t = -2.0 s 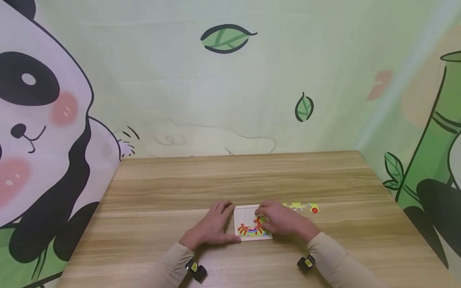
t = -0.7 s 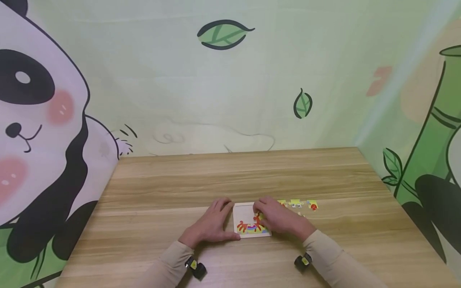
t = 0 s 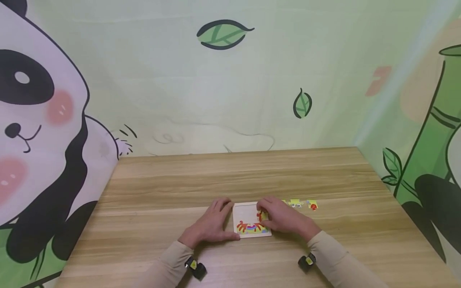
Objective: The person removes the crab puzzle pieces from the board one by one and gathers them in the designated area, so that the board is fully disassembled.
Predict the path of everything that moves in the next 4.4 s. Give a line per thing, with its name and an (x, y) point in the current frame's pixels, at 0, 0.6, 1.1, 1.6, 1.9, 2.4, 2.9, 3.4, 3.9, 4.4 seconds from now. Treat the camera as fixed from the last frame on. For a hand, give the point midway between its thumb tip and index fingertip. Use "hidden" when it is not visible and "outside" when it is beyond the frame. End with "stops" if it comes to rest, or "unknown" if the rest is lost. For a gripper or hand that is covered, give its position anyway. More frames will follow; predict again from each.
yellow and orange crab body puzzle piece: (262, 216) (266, 209) (279, 205) (293, 209) (302, 214) (309, 218) (318, 221) (318, 221) (317, 221) hidden
right hand: (254, 211) (258, 206) (268, 202) (282, 204) (291, 208) (299, 213) (306, 216) (307, 216) (306, 215) (294, 207)

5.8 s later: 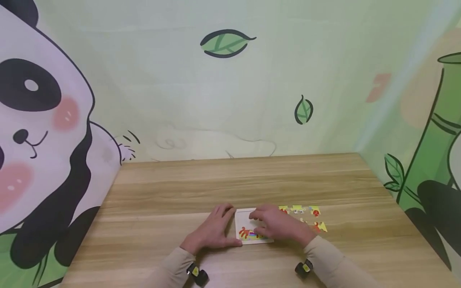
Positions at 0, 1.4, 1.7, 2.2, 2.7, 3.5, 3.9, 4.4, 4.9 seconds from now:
right hand: (247, 219) (240, 228) (240, 229) (240, 228) (240, 228) (240, 228) (240, 227) (240, 227) (243, 222)

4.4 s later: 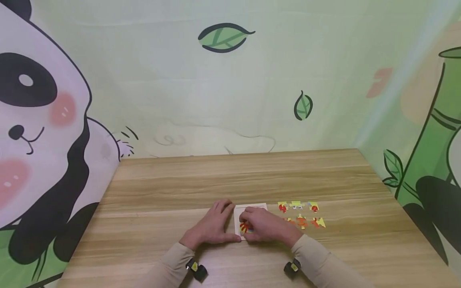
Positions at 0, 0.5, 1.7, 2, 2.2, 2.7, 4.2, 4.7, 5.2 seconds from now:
yellow puzzle piece with red crab legs: (245, 227) (249, 224) (278, 223) (284, 227) (286, 230) (290, 237) (292, 242) (292, 242) (292, 246)
right hand: (239, 223) (242, 218) (268, 218) (274, 221) (276, 225) (279, 231) (283, 237) (284, 237) (277, 229)

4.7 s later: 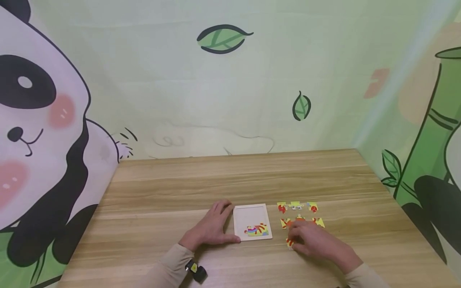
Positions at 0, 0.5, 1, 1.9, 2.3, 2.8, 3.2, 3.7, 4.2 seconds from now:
right hand: (283, 237) (276, 229) (263, 223) (250, 225) stops

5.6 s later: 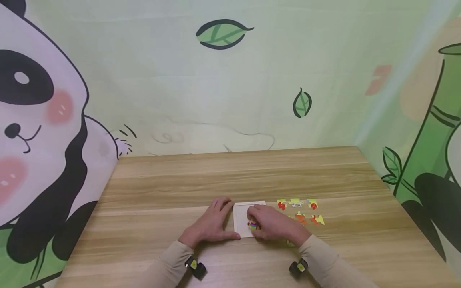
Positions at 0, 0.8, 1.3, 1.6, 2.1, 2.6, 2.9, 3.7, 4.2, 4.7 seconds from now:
puzzle piece with purple and blue stripes: (254, 225) (256, 224) (261, 219) (267, 216) (277, 214) (286, 218) (291, 221) (304, 231) (306, 237) (307, 240)
right hand: (248, 220) (249, 219) (253, 215) (258, 213) (266, 212) (275, 214) (280, 216) (292, 223) (295, 229) (295, 233)

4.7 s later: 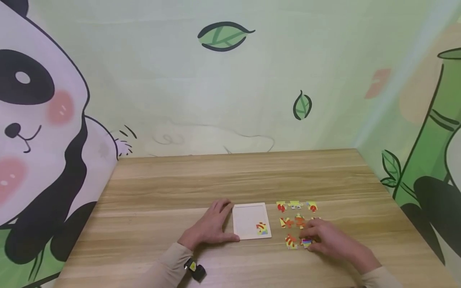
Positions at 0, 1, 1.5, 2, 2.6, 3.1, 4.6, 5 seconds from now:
right hand: (295, 235) (294, 235) (292, 231) (274, 225) (258, 222) (256, 223) stops

